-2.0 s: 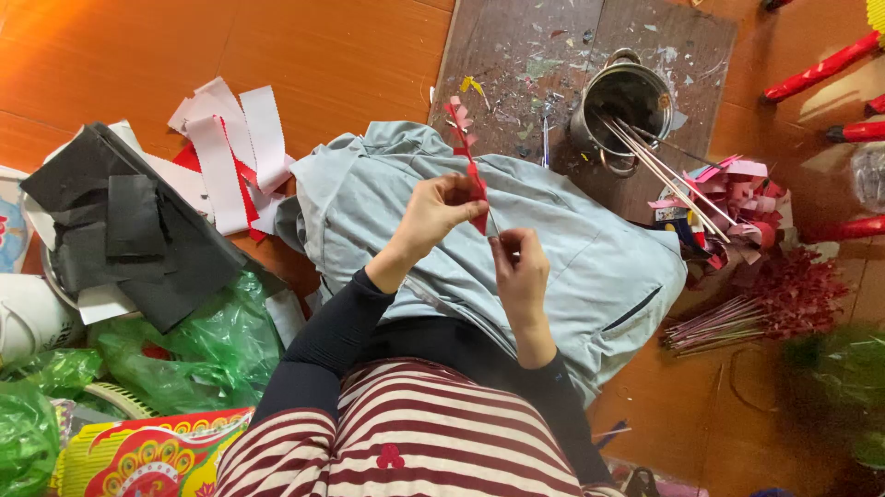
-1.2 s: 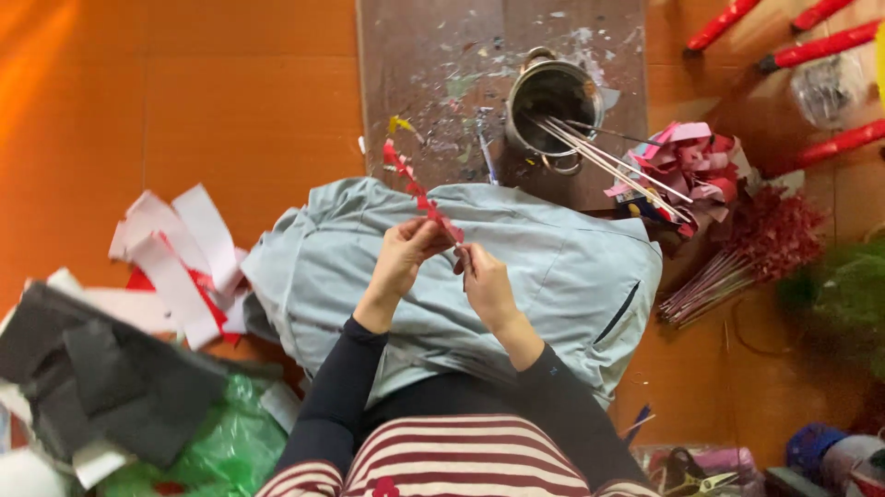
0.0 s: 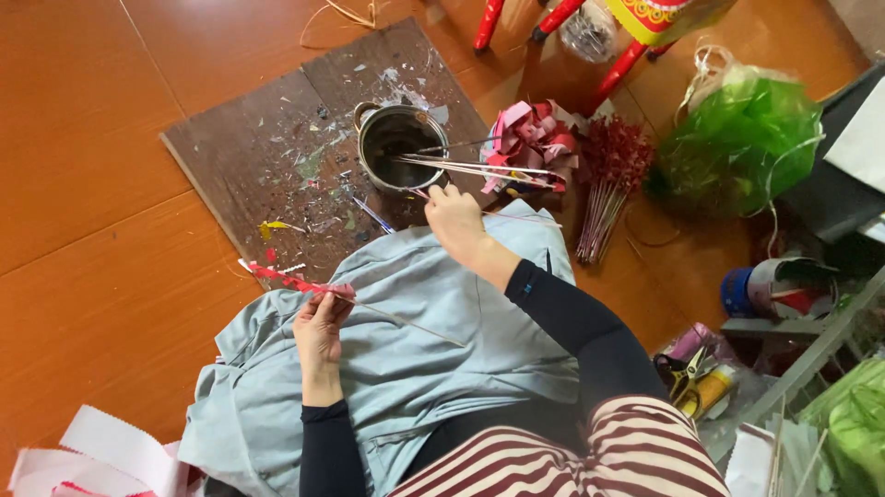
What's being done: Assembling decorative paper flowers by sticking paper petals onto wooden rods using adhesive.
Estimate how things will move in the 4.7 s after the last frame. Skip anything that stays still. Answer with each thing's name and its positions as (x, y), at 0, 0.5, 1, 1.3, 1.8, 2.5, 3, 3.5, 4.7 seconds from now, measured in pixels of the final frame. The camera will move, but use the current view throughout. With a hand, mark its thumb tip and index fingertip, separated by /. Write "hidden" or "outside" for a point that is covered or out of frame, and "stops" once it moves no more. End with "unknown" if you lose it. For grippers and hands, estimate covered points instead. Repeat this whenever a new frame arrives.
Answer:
pale wooden rod with red paper petals: (346, 298) (319, 288) (349, 303) (348, 300) (340, 300) (323, 323) (312, 321) (303, 302) (260, 278)
red wooden rod: (484, 211) (439, 250) (455, 325) (459, 324) (457, 337) (449, 346) (429, 350) (425, 344) (531, 101)
left hand: (327, 295)/(329, 292) (301, 297)/(299, 291) (335, 308)/(338, 303) (336, 309)/(339, 305) (334, 309)/(338, 301) (326, 321)/(322, 318) (320, 326)/(297, 317) (315, 309)/(293, 298) (259, 331)/(251, 327)
right hand: (437, 214)/(435, 210) (442, 251)/(431, 240) (428, 320)/(426, 316) (430, 317)/(424, 314) (417, 346)/(430, 328) (430, 349)/(426, 341) (423, 356)/(422, 346) (405, 352)/(402, 341) (511, 127)/(511, 121)

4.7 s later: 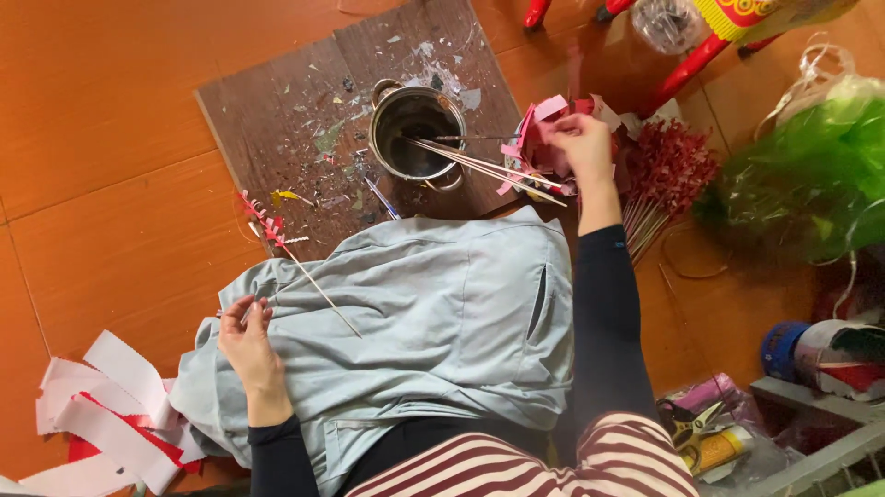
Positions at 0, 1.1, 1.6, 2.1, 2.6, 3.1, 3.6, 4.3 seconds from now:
red wooden rod: (574, 110) (361, 335) (367, 348) (357, 355) (357, 351) (369, 338) (364, 320) (363, 319)
red and pink fringed paper strip: (550, 127) (320, 315) (317, 342) (319, 352) (320, 333) (324, 323) (328, 299) (325, 297)
left hand: (256, 303)/(250, 297) (308, 325)/(308, 315) (302, 329)/(302, 323) (302, 349)/(294, 343) (299, 336)/(299, 329) (315, 324)/(310, 298) (345, 315)/(343, 302) (350, 312)/(350, 300)
right hand: (547, 136)/(549, 129) (377, 340)/(353, 322) (376, 350)/(351, 342) (377, 355)/(355, 343) (379, 351)/(357, 347) (376, 340)/(385, 338) (374, 327)/(376, 326) (375, 329)/(378, 326)

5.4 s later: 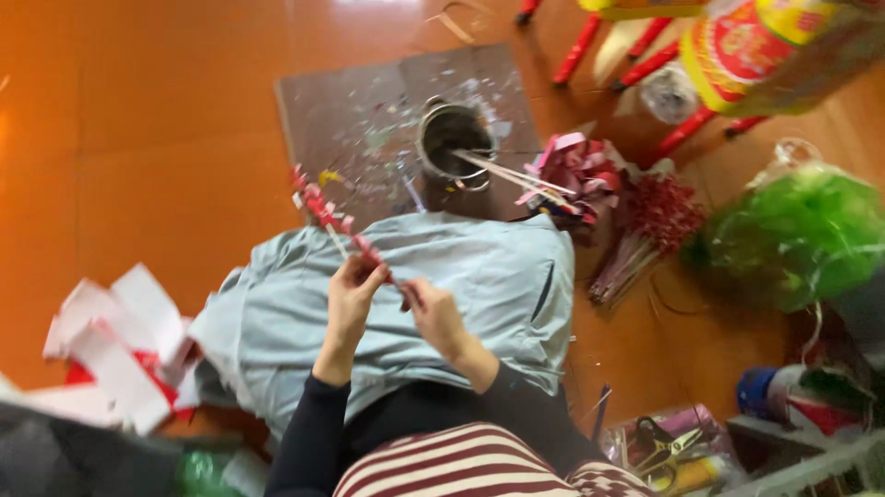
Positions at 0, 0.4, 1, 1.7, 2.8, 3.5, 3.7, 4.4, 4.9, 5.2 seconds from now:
red wooden rod: (380, 265) (375, 256) (362, 248) (362, 252) (346, 286) (336, 286) (334, 284) (329, 284) (335, 290) (351, 274)
red and pink fringed paper strip: (357, 242) (353, 247) (345, 245) (343, 249) (314, 264) (315, 261) (312, 247) (308, 246) (300, 259) (309, 244)
pale wooden rod: hidden hidden (527, 179) (549, 189) (448, 302) (456, 309) (443, 310) (444, 312) (450, 324) (447, 322)
left hand: (384, 267)/(380, 266) (369, 267)/(368, 262) (363, 256)/(361, 255) (364, 260)/(360, 258) (349, 271)/(351, 269) (347, 270)/(350, 267) (344, 272)/(332, 259) (350, 267)/(329, 250) (341, 272)/(318, 261) (346, 271)/(327, 259)
right hand: (403, 289)/(402, 289) (391, 283)/(392, 293) (474, 160)/(474, 163) (475, 186)/(475, 185) (426, 291)/(422, 286) (412, 304)/(414, 300) (409, 310)/(405, 305) (409, 312)/(407, 305) (403, 325)/(408, 318) (398, 318)/(403, 312)

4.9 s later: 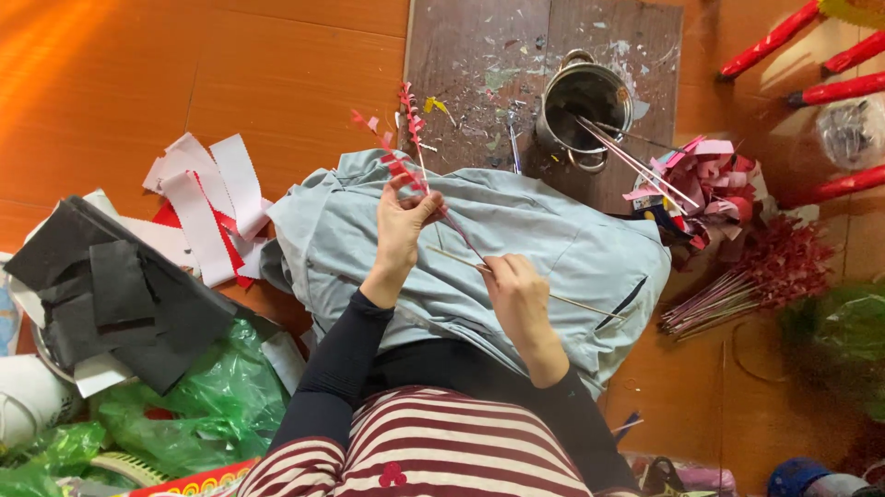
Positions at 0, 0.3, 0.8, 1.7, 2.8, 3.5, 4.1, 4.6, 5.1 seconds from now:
red wooden rod: (440, 210) (441, 205) (411, 147) stops
red and pink fringed paper strip: (401, 168) (412, 156) (408, 135) stops
pale wooden rod: (526, 286) (521, 282) (807, 186) (773, 215) (466, 277) (468, 229) (459, 232) (449, 229) (455, 238)
long red fringed paper strip: hidden hidden hidden (793, 149) (433, 237) (426, 209) (429, 206) (414, 196) (423, 216)
left hand: (434, 195)/(415, 177) (437, 196)/(422, 178) (419, 202)/(416, 194) (428, 201)/(430, 200) (425, 193)/(424, 175) (418, 208)/(414, 200) (412, 199)/(416, 194) (414, 194)/(414, 188) (421, 210)/(414, 202)
right hand: (479, 269)/(487, 264) (475, 261)/(482, 256) (777, 187)/(768, 188) (791, 151)/(824, 131) (452, 269)/(438, 259) (453, 217)/(456, 203) (440, 228)/(446, 207) (447, 227)/(425, 196) (456, 237)/(427, 209)

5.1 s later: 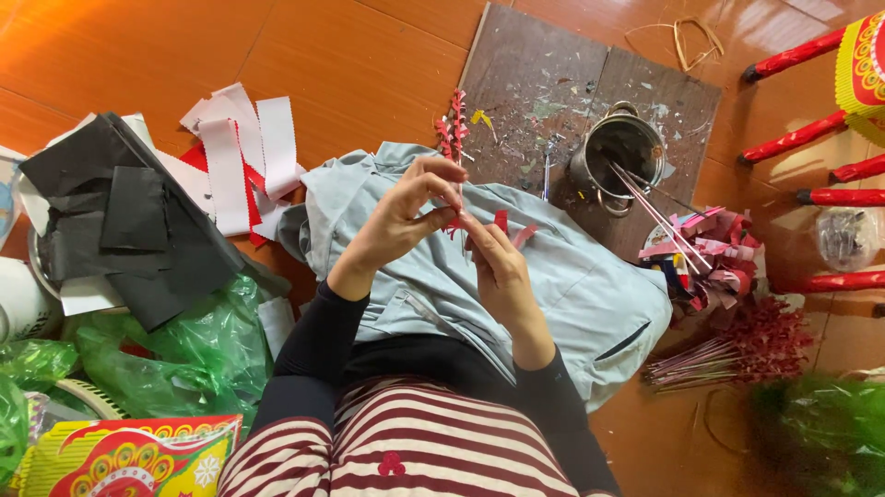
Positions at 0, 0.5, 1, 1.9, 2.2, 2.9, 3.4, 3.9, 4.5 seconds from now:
pale wooden rod: (481, 248) (488, 246) (490, 241) (484, 223) (480, 224) (479, 229) (498, 213) (488, 216) (496, 213)
long red fringed paper strip: (456, 221) (476, 216) (455, 182) (450, 165) (452, 173) (470, 184) (485, 174) (474, 179) (476, 178)
left hand: (458, 214)/(455, 204) (454, 210)/(453, 207) (450, 184)/(450, 173) (462, 198)/(467, 186) (466, 204)/(466, 198) (484, 210)/(484, 196) (486, 183)/(497, 187) (477, 189)/(482, 189) (482, 188)/(485, 189)
right hand: (478, 249)/(461, 215) (480, 246)/(470, 217) (481, 236)/(490, 231) (489, 235)/(498, 235) (482, 239)/(490, 233) (482, 241)/(480, 243) (499, 228)/(499, 233) (601, 189)/(600, 187) (631, 179)/(629, 179)

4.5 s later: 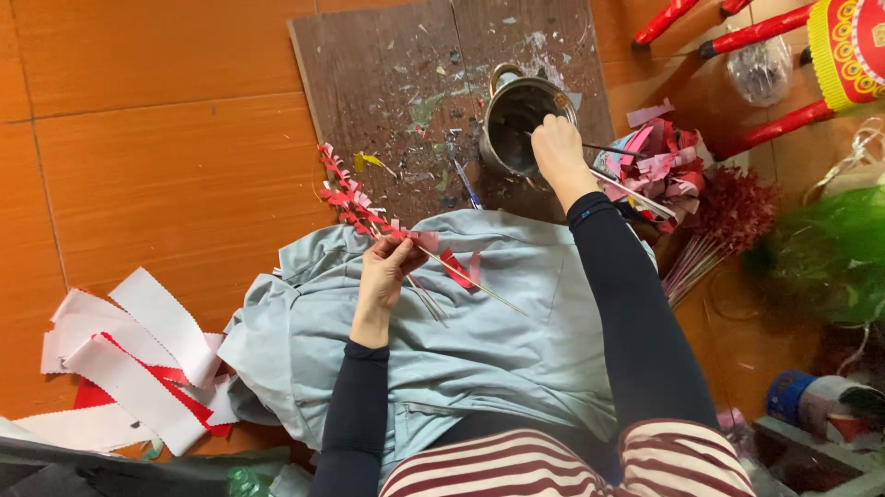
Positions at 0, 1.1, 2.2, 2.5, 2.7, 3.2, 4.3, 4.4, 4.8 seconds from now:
pale wooden rod: (436, 257) (424, 269) (387, 260) (385, 259) (367, 263) (366, 258) (382, 258) stops
long red fringed paper strip: (394, 232) (386, 236) (390, 236) (388, 235) (378, 232) (370, 220) (357, 218) stops
short red paper strip: (462, 272) (462, 272) (462, 272) (462, 272) (462, 272) (462, 272) hidden hidden (418, 250)
pink-red wooden rod: (608, 181) (608, 252) (520, 278) (506, 287) (508, 288) (500, 295) (484, 273) (484, 274) (449, 299)
left hand: (406, 239)/(410, 238) (402, 243)/(398, 244) (407, 244)/(407, 246) (401, 243)/(403, 242) (398, 240)/(402, 233) (407, 245)/(395, 222) (353, 236)/(340, 226) (345, 234)/(340, 228) (391, 237)/(428, 247)
right hand: (544, 138)/(543, 138) (560, 217)/(555, 202) (478, 254)/(477, 250) (454, 285)/(463, 271) (462, 282)/(461, 278) (462, 286)/(454, 278) (442, 265)/(454, 254) (450, 262)/(456, 255) (429, 298)/(417, 290)

